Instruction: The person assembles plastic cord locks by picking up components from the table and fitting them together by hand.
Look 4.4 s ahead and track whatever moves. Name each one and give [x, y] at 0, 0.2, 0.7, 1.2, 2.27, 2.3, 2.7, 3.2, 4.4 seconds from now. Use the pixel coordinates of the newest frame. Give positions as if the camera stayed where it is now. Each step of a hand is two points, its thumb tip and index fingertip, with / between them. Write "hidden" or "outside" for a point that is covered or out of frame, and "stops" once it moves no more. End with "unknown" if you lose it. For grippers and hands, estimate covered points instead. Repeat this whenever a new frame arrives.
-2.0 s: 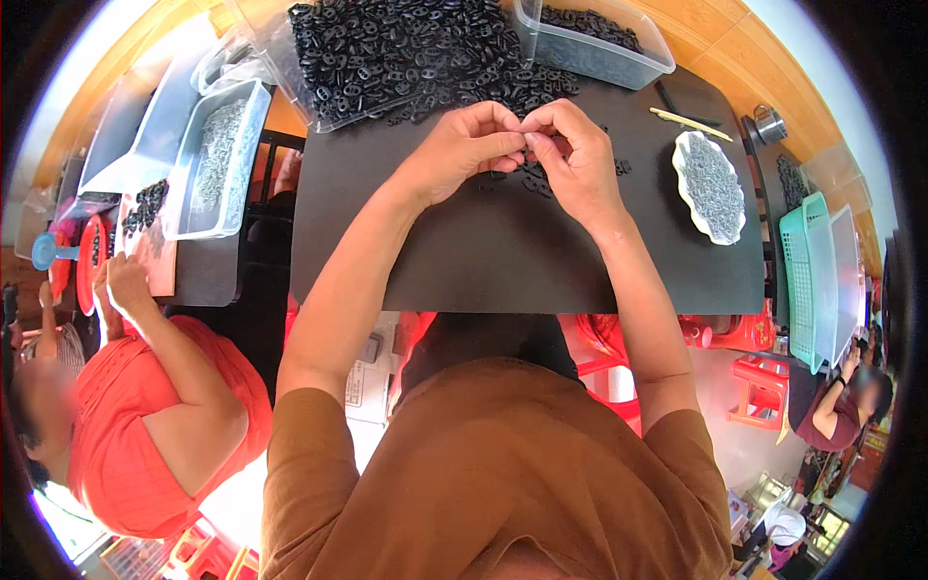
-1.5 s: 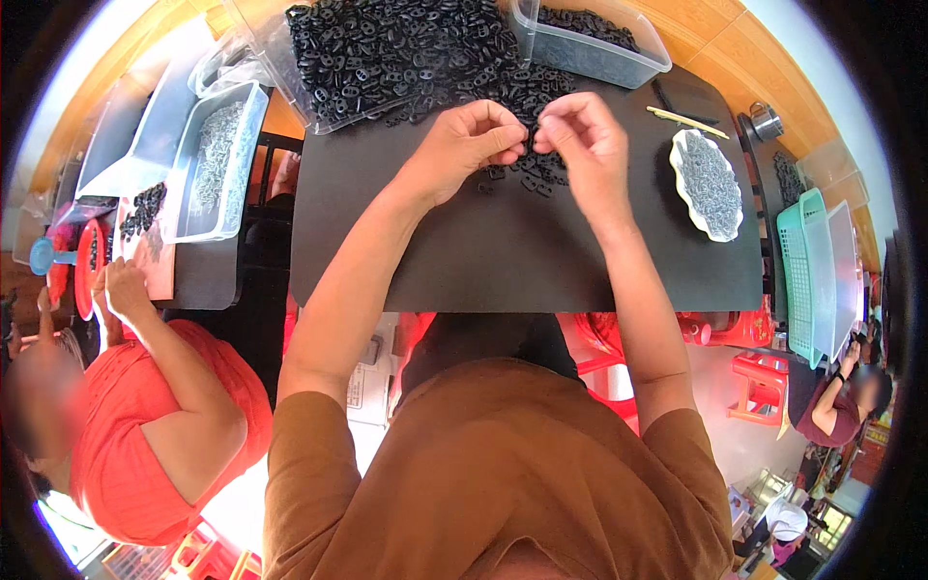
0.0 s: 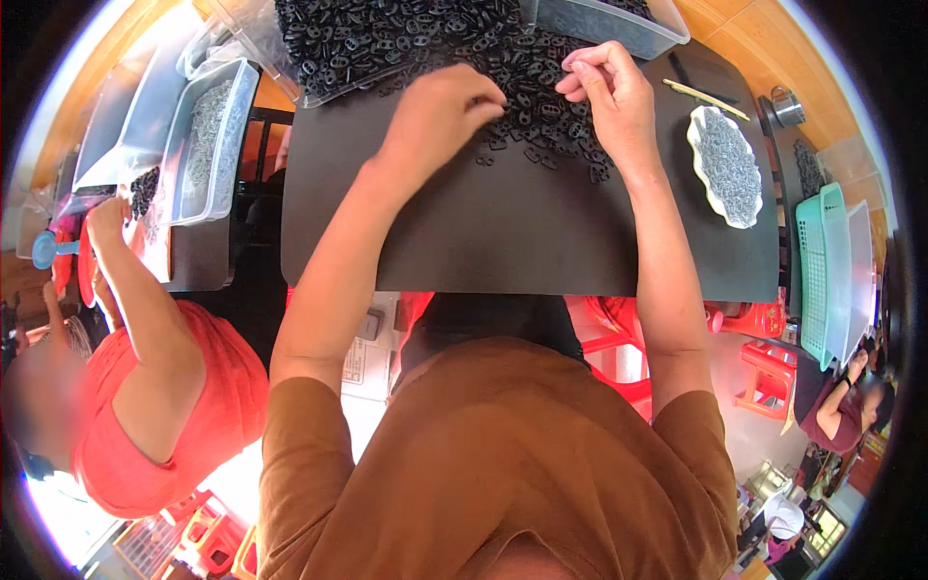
black plastic cord lock: hidden hidden [500, 81] [523, 89] [518, 81] [520, 82] [525, 87] stops
left hand: [495, 103]/[497, 90] [504, 106]/[506, 93] [494, 87]/[492, 78] [515, 95]/[513, 82] [510, 84]/[514, 73] [511, 86]/[515, 75] [517, 95]/[518, 81] [517, 98]/[518, 86] unknown
right hand: [574, 61]/[570, 63] [590, 57]/[590, 53] [555, 76]/[556, 76] [530, 92]/[526, 86] [554, 75]/[549, 76] [553, 75]/[549, 77] [544, 83]/[545, 80] [536, 94]/[538, 89] [538, 89]/[535, 88]

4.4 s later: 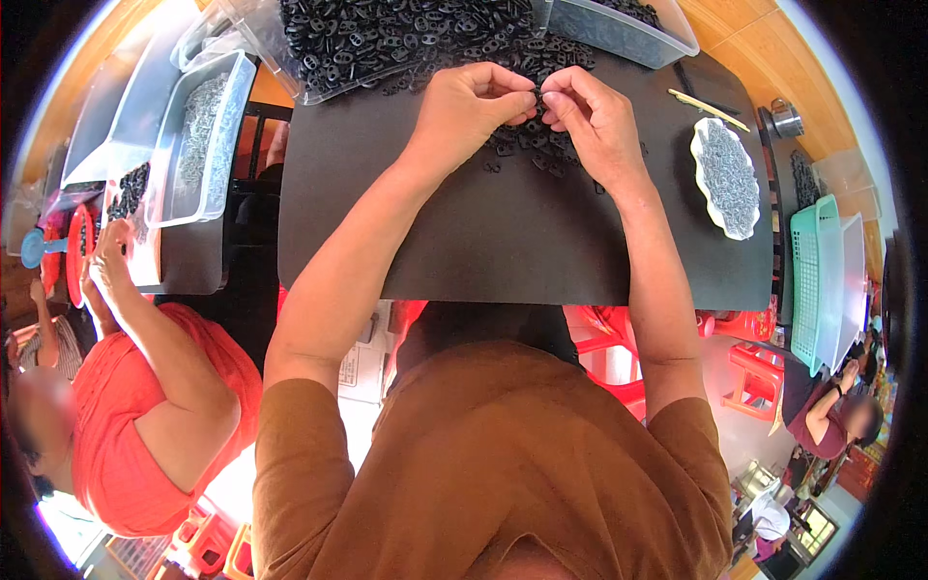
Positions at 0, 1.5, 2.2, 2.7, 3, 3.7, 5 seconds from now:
black plastic cord lock: [538, 94] [524, 86] [529, 89] [522, 89] [518, 94] [466, 168] [465, 175]
right hand: [549, 96]/[546, 94] [565, 88]/[559, 84] [546, 95]/[540, 88] [533, 106]/[535, 91] [525, 112]/[529, 97] [469, 178]/[478, 160] [476, 179]/[480, 166]

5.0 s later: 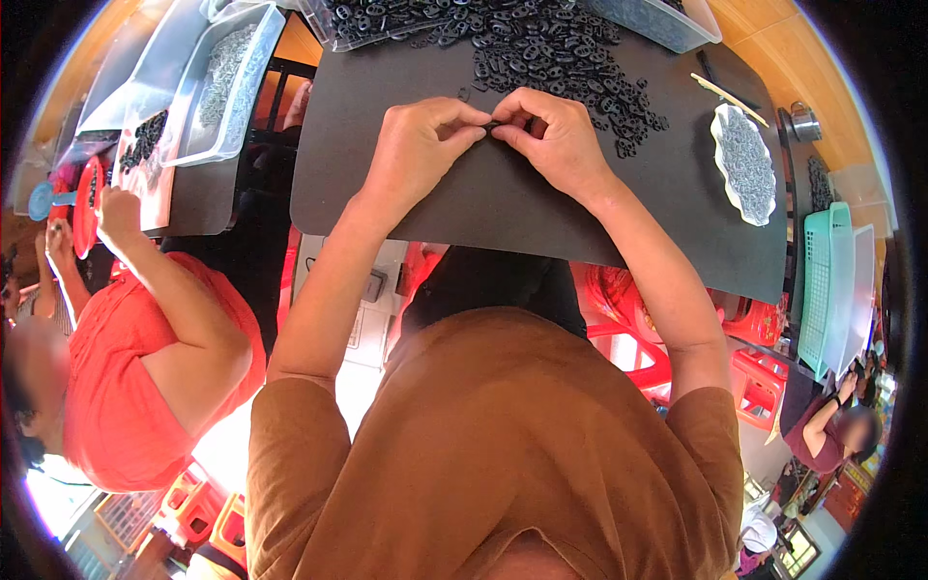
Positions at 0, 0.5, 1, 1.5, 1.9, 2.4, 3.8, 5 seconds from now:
left hand: [478, 132]/[482, 117] [478, 132]/[483, 123] [479, 134]/[484, 126] [457, 117]/[462, 90] [462, 113]/[459, 85] [485, 100]/[488, 88] [506, 125]/[514, 115] [488, 117]/[496, 107]
right hand: [500, 133]/[504, 120] [500, 133]/[504, 127] [500, 138]/[504, 132] outside outside [737, 155]/[740, 145] [748, 149]/[746, 141] [752, 129]/[750, 116]

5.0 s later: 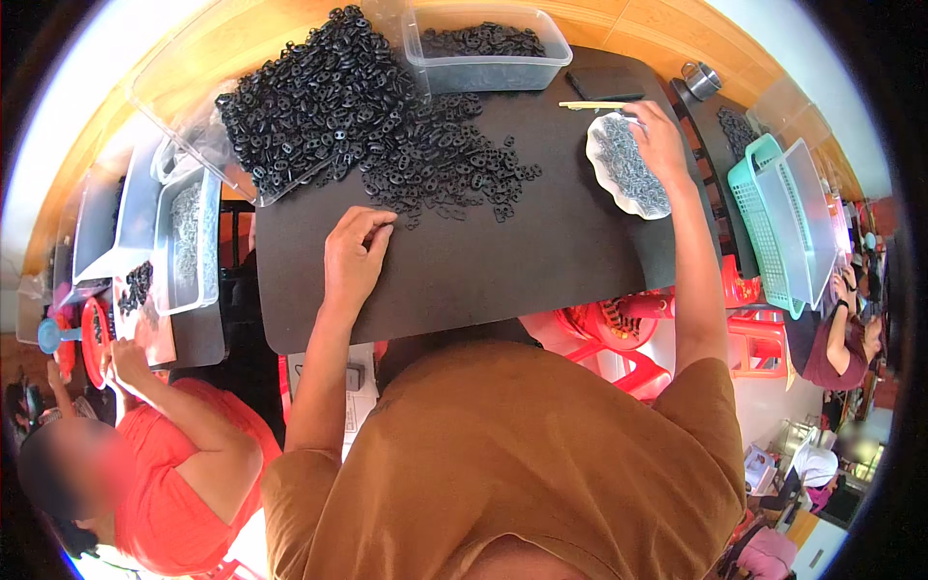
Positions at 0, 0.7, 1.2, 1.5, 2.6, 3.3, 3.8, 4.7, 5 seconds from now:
white scalloped dish of springs: [628, 165] [628, 165] [628, 165] [618, 162] [611, 156] stops
right hand: [631, 123]/[626, 112] [659, 152]/[646, 142] [688, 167]/[685, 158] [670, 161]/[665, 153] [678, 169]/[683, 159] [658, 146]/[659, 144] [637, 144]/[637, 144] [528, 121]/[527, 120] [606, 119]/[603, 115]

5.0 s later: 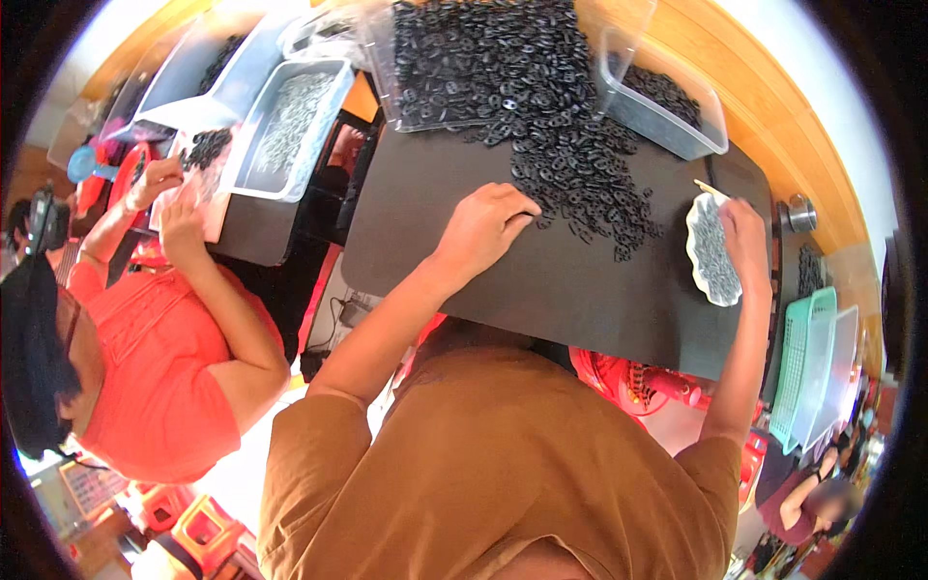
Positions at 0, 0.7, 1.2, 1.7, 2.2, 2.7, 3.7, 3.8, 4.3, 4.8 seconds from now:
black plastic cord lock: hidden hidden hidden [554, 144] [565, 167] stops
left hand: [526, 217]/[530, 209] [552, 249]/[557, 247] [531, 165]/[534, 155] [545, 148]/[548, 136] [558, 173]/[557, 164] [552, 159]/[555, 155] [555, 171]/[557, 161] stops
right hand: [728, 215]/[727, 210] [630, 237]/[624, 240] [579, 223]/[571, 226] [580, 171]/[576, 162] [571, 163]/[571, 162] [569, 161]/[569, 161] [569, 177]/[571, 171] stops

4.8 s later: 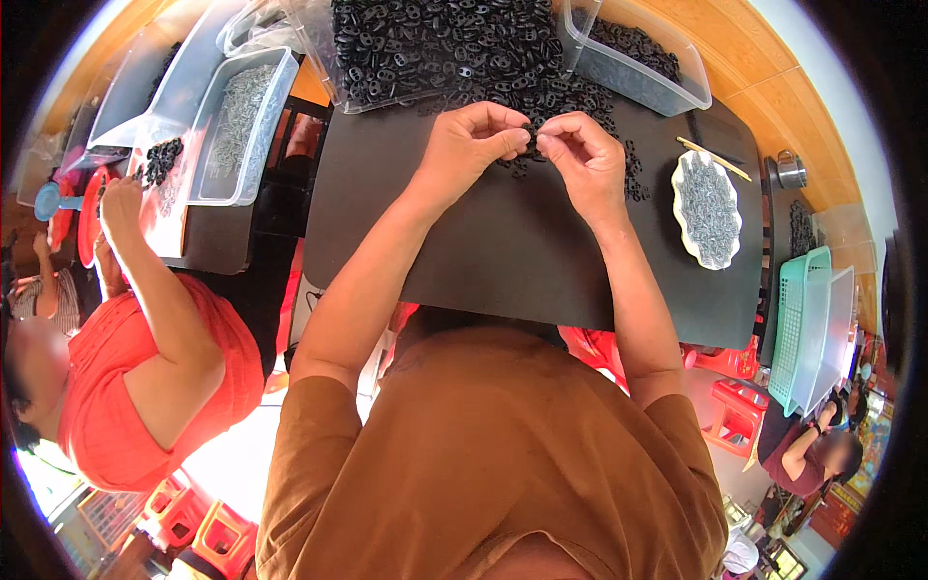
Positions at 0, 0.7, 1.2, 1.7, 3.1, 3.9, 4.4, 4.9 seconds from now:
left hand: [522, 135]/[523, 126] [523, 139]/[523, 132] [519, 130]/[520, 122] [524, 136]/[523, 127] [532, 139]/[533, 138] [447, 124]/[446, 109] [461, 119]/[460, 110] [442, 143]/[440, 132]
right hand: [541, 139]/[545, 137] [541, 142]/[542, 137] [540, 141]/[543, 133] [540, 137]/[540, 139] [544, 136]/[542, 139] [574, 128]/[571, 113] [547, 140]/[544, 136] [545, 141]/[543, 136]

